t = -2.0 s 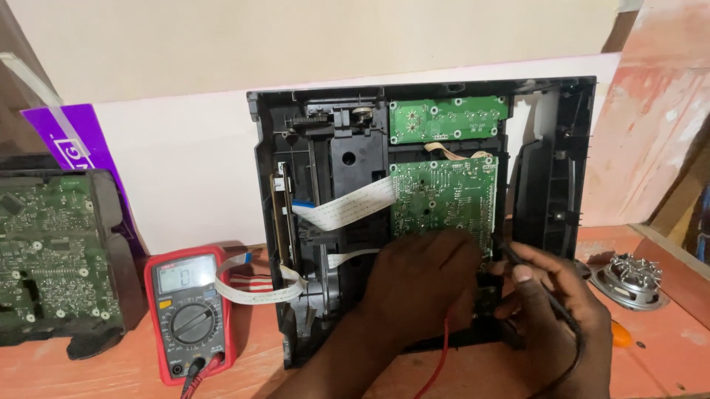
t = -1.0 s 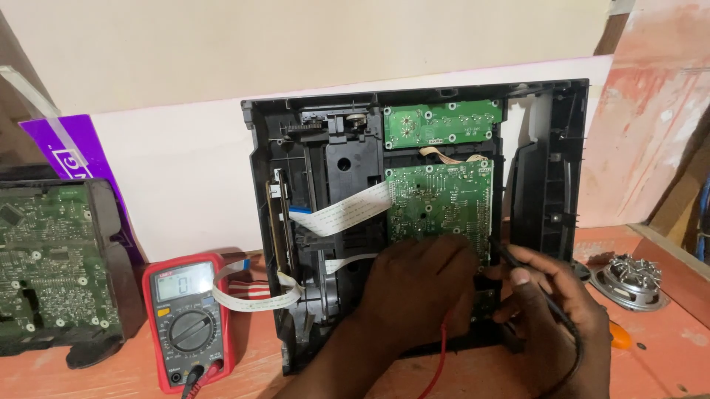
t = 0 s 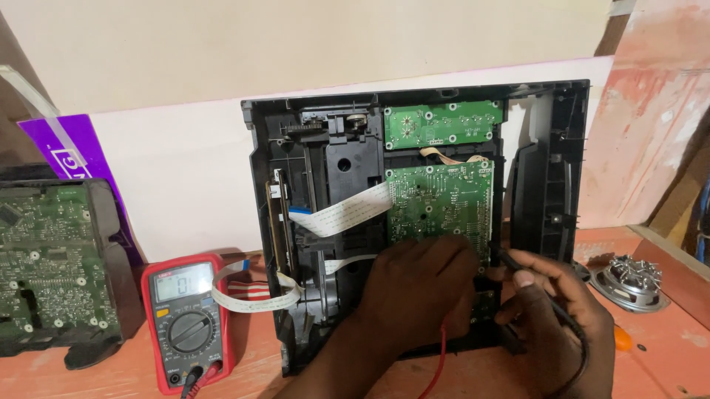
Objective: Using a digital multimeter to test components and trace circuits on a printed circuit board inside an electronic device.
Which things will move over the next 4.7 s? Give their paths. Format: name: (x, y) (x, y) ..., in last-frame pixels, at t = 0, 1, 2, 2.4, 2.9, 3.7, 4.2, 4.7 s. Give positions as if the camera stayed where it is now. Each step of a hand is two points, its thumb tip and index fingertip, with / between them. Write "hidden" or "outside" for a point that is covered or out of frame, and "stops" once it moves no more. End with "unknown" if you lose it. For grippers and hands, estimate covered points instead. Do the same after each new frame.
black multimeter probe with lead: (529, 280) (529, 279) (523, 269) (522, 267) (523, 270) (533, 283) stops
left hand: (449, 284)/(460, 276) (453, 279)/(462, 273) (452, 275)/(464, 262) (454, 286)/(464, 266) (453, 276)/(466, 264) (463, 285)/(465, 280) (462, 281)/(462, 281) (460, 278)/(460, 283)

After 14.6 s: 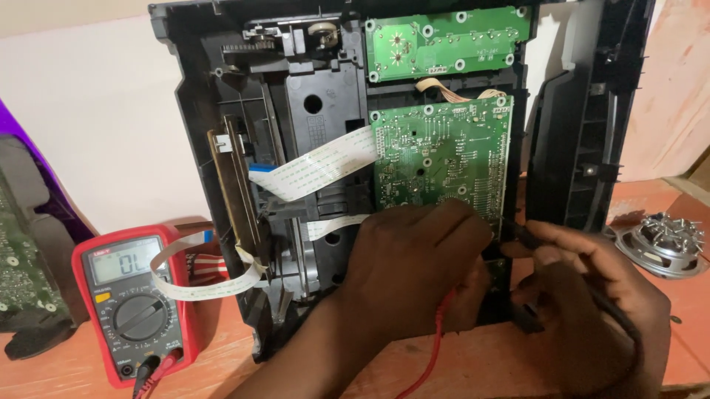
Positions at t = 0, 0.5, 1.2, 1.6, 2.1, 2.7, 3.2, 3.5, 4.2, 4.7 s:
red multimeter probe with lead: (446, 300) (445, 302) (446, 301) (449, 299) (454, 300) (451, 307) (444, 309) (444, 312) (445, 318) (469, 321)
black multimeter probe with lead: (551, 257) (549, 257) (544, 257) (544, 256) (546, 258) (548, 259) (548, 259) (546, 258) (562, 262) (569, 282)
left hand: (465, 256)/(461, 258) (468, 254)/(462, 260) (464, 252)/(457, 262) (472, 253)/(460, 265) (478, 260)/(469, 266) (464, 266)/(462, 271) (470, 259)/(470, 261) (475, 258)/(471, 260) (471, 277)/(484, 270) (492, 309)/(500, 279)
right hand: (544, 247)/(527, 227) (542, 247)/(525, 224) (536, 254)/(520, 232) (533, 253)/(519, 232) (535, 254)/(517, 232) (539, 254)/(522, 234) (539, 257)/(522, 232) (540, 254)/(523, 232) (535, 255)/(545, 232) (539, 267)/(528, 245)

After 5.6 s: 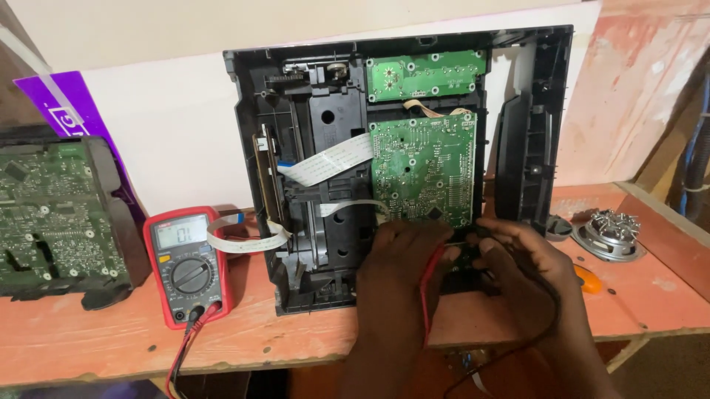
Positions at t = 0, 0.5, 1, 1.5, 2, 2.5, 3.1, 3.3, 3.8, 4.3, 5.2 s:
red multimeter probe with lead: (433, 262) (433, 255) (437, 247) (435, 250) (436, 249) (436, 258) (399, 268) (389, 262) (397, 237) (392, 235) (391, 236)
black multimeter probe with lead: (506, 248) (505, 248) (506, 247) (503, 248) (502, 248) (503, 247) (484, 247) (452, 233) (449, 253) (442, 249) (439, 250)
left hand: (452, 250)/(450, 230) (442, 259)/(449, 228) (447, 250)/(452, 227) (446, 249)/(448, 229) (444, 247)/(452, 231) (447, 248)/(449, 231) (408, 260)/(407, 237) (396, 252)/(400, 235) (404, 269)/(401, 235) (398, 270)/(393, 235) (395, 270)/(390, 232)
right hand: (489, 244)/(478, 224) (489, 245)/(478, 224) (490, 245)/(480, 223) (487, 244)/(474, 225) (487, 245)/(476, 227) (489, 246)/(475, 228) (462, 245)/(464, 223) (446, 235)/(443, 213) (433, 253)/(430, 234) (429, 256)/(422, 235) (427, 255)/(420, 237)

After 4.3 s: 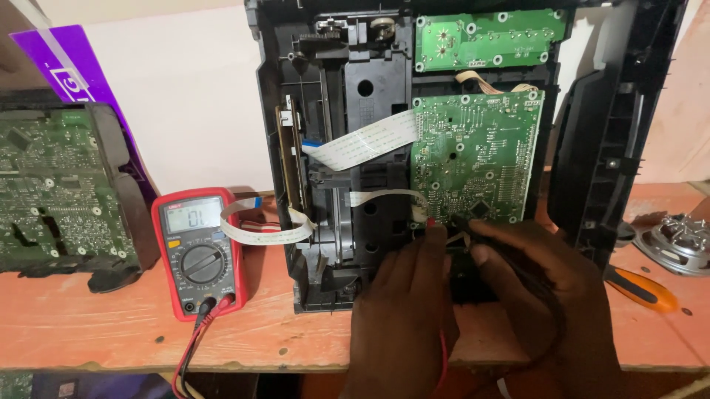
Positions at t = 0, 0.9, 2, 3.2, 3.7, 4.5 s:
red multimeter probe with lead: (432, 227) (431, 228) (422, 233) (263, 154) (178, 139) (272, 271)
black multimeter probe with lead: (496, 247) (492, 249) (521, 245) (303, 225) (245, 219) (286, 265)
left hand: (443, 269)/(439, 228) (439, 268)/(435, 224) (436, 281)/(426, 222) (287, 192)/(303, 243) (197, 128)/(191, 175) (201, 121)/(208, 115)
right hand: (480, 255)/(471, 229) (477, 254)/(468, 231) (517, 248)/(519, 229) (339, 210)/(355, 266) (223, 224)/(231, 215) (284, 285)/(296, 294)

